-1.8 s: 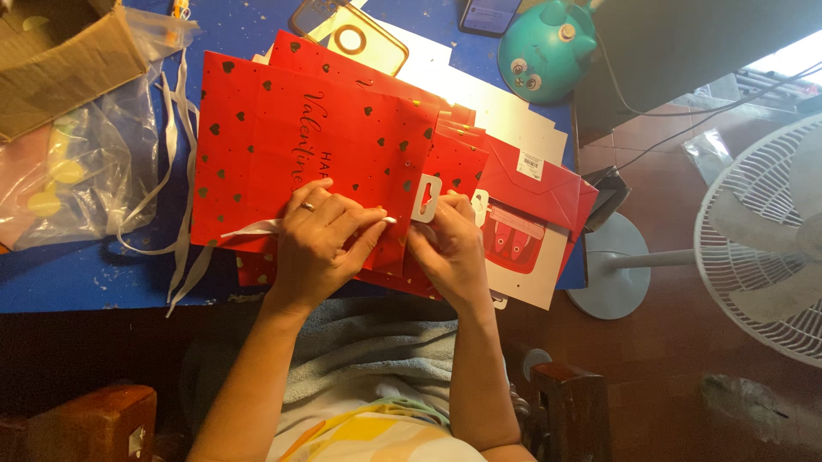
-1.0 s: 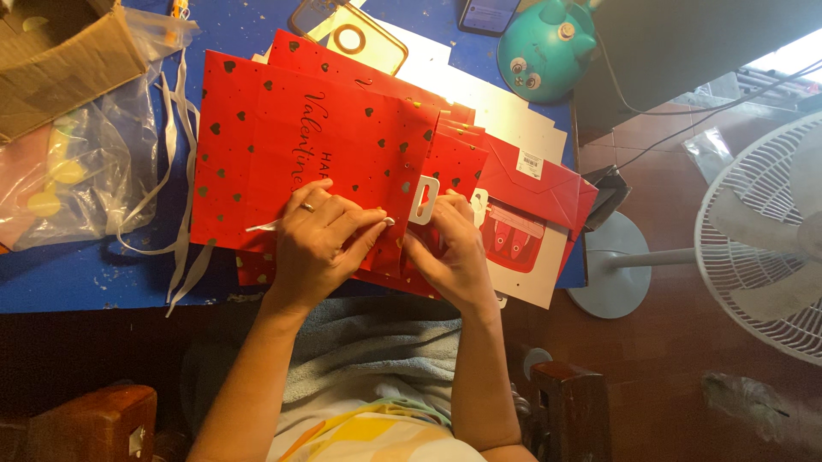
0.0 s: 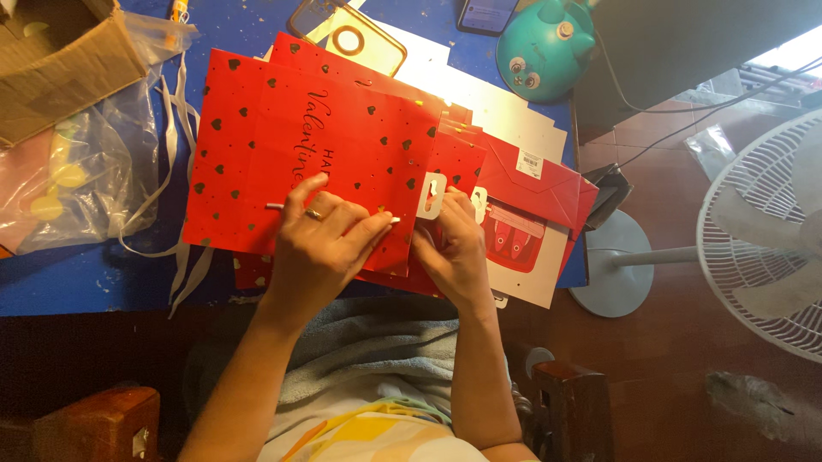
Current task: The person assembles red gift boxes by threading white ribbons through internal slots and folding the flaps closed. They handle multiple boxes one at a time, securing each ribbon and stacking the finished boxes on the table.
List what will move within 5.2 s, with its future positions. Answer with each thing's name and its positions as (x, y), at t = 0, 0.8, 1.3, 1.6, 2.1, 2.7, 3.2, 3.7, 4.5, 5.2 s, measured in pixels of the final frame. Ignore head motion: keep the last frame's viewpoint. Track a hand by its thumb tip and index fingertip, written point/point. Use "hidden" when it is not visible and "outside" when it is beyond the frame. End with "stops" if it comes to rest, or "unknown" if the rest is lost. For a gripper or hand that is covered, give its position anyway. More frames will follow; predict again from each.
white ribbon: (392, 219) (382, 219) (378, 223) (379, 226) (372, 226) (379, 228) (377, 226) (389, 226) (411, 232) (421, 238)
left hand: (383, 226)/(381, 216) (369, 221)/(365, 214) (369, 225)/(365, 221) (365, 225)/(358, 217) (358, 226)/(352, 215) (372, 240)/(369, 227) (366, 231)/(360, 224) (385, 233)/(374, 226) (386, 229)/(377, 223) (389, 224)/(385, 216)
right hand: (413, 230)/(408, 206) (417, 230)/(414, 216) (401, 237)/(397, 218) (416, 224)/(413, 217) (402, 234)/(400, 221) (402, 237)/(405, 217) stops

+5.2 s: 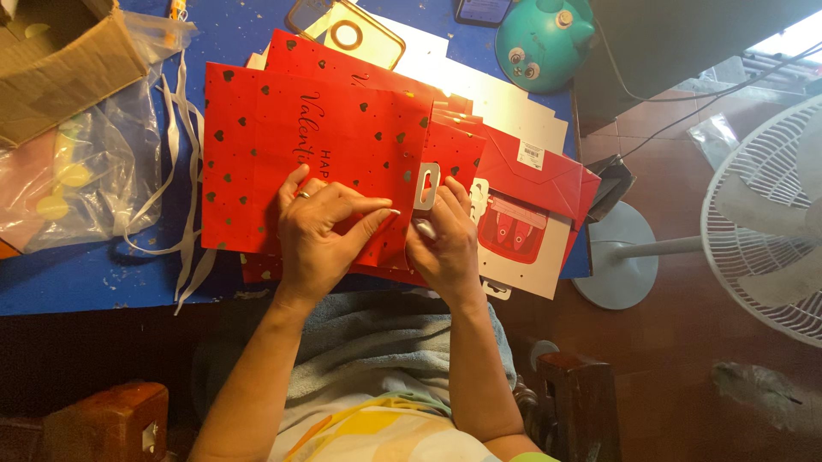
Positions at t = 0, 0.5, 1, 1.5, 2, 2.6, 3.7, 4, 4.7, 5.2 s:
red Valentine's gift bag: (315, 167) (308, 184) (308, 184) (308, 184) (303, 161) (360, 152) (330, 162) (330, 163) (324, 158) (325, 158)
white ribbon: (423, 227) (431, 230) (188, 255) (102, 194) hidden hidden hidden hidden hidden hidden
white ribbon: hidden hidden hidden hidden hidden (420, 242) (421, 207) (418, 199) (403, 183) (401, 187)
left hand: (390, 214)/(386, 206) (389, 249)/(380, 225) (175, 312)/(190, 267) (100, 247)/(80, 223) (170, 239)/(161, 218) (377, 246)/(386, 219) (423, 196)/(414, 197) (423, 173)/(412, 175) (401, 162)/(397, 163) (401, 168)/(396, 166)
right hand: (411, 222)/(409, 202) (431, 233)/(438, 232) (195, 172)/(202, 184) (147, 65)/(139, 33) (385, 254)/(365, 184) (474, 193)/(490, 145) (470, 236)/(487, 175) (473, 201)/(484, 151) (413, 170)/(418, 145) (420, 162)/(420, 164)

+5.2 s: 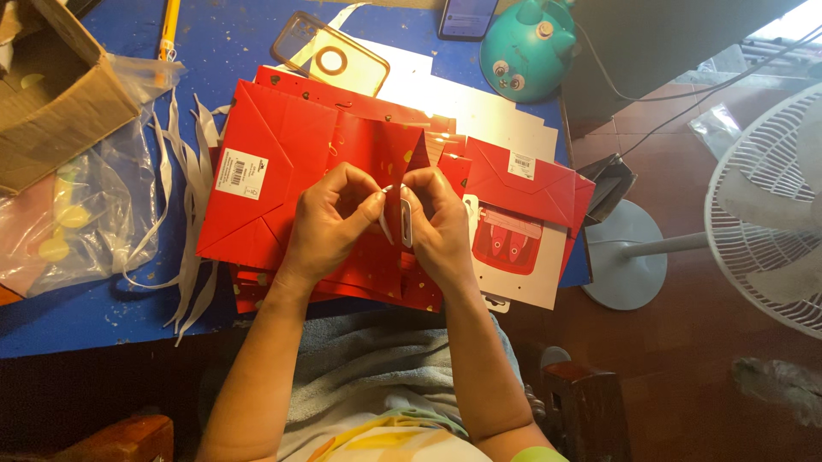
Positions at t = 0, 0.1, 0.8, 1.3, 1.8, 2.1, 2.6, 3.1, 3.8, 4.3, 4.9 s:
white ribbon: (383, 216) (382, 216) (355, 220) (350, 223) (363, 224) (361, 225) (355, 228) (355, 225) (357, 232) (354, 221) (342, 203)
left hand: (381, 198)/(377, 196) (381, 199)/(376, 197) (346, 204)/(348, 205) (339, 209)/(339, 208) (368, 199)/(367, 192) (361, 197)/(360, 193) (366, 198)/(364, 189) (357, 199)/(351, 193) (377, 198)/(372, 194) (386, 206)/(383, 192) (375, 202)/(368, 186)
right hand: (401, 189)/(402, 191) (404, 183)/(403, 185) (372, 198)/(375, 192) (388, 205)/(394, 201) (394, 199)/(399, 198) (394, 200)/(399, 201) (396, 210)/(394, 198) (410, 198)/(414, 197) (405, 198)/(410, 196) stops

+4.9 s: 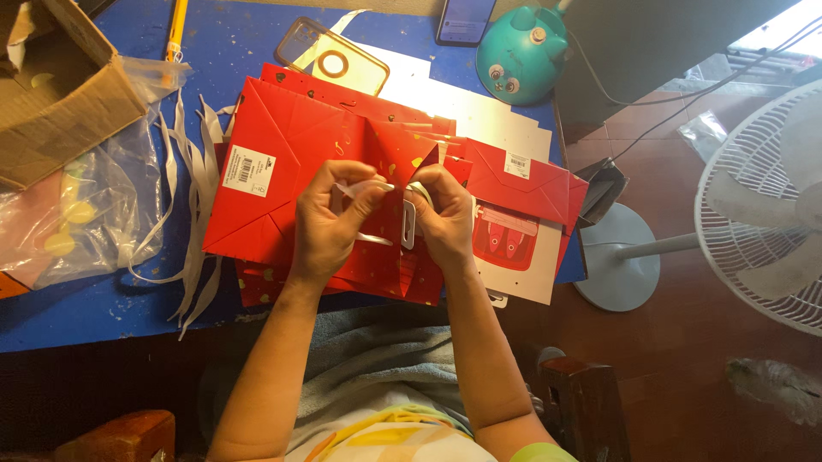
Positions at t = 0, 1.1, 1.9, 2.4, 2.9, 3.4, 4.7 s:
white ribbon: (347, 193) (336, 206) (321, 198) (296, 197) (302, 201) (297, 203) (299, 214)
left hand: (379, 190)/(372, 175) (371, 186)/(368, 185) (376, 187)/(366, 174) (368, 183)/(366, 177) (383, 192)/(378, 191) (378, 189)/(372, 189) (375, 197)/(368, 197)

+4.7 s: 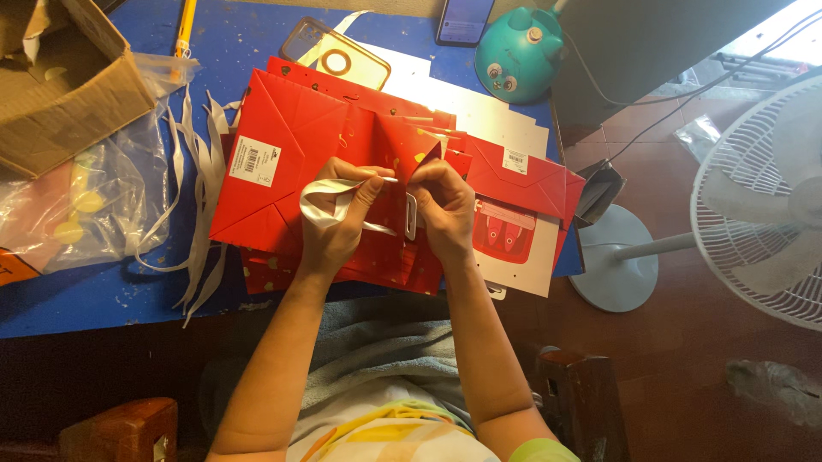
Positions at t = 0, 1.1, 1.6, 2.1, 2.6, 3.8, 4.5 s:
white ribbon: (304, 198) (269, 142) (269, 142) (269, 142) (288, 128) (260, 154) (265, 181)
left hand: (378, 179)/(371, 180) (397, 234)/(401, 203) (424, 214)/(396, 144) (396, 199)/(377, 158) (392, 208)/(387, 188) (388, 212)/(382, 200) (383, 210)/(382, 195)
right hand: (408, 185)/(412, 181) (448, 216)/(446, 175) (423, 202)/(408, 165) (398, 229)/(393, 207) (399, 218)/(395, 209) (407, 218)/(412, 216) (405, 229)/(403, 210)

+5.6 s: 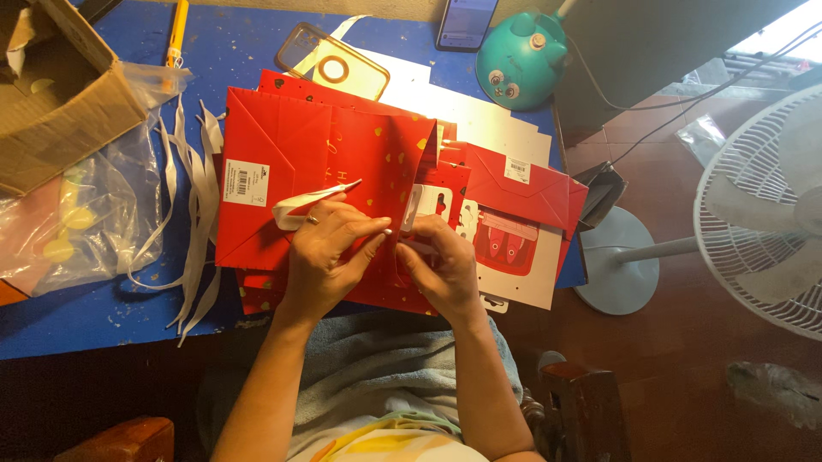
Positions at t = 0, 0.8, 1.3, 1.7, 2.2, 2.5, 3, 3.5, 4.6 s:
white ribbon: (280, 213) (292, 213) (297, 214) (376, 231) (269, 269) (282, 263) stops
left hand: (384, 236)/(385, 220) (385, 236)/(383, 222) (387, 238)/(386, 223) (376, 237)/(367, 223) (385, 241)/(385, 216) (393, 234)/(391, 223) (411, 256)/(386, 222) (398, 239)/(378, 235) (392, 233)/(379, 237)
right hand: (398, 250)/(400, 229) (401, 248)/(400, 232) (409, 247)/(412, 235) (408, 234)/(404, 228) (406, 236)/(405, 227) (410, 234)/(405, 226) (406, 236)/(403, 223) (407, 236)/(409, 228) (400, 231)/(400, 223)

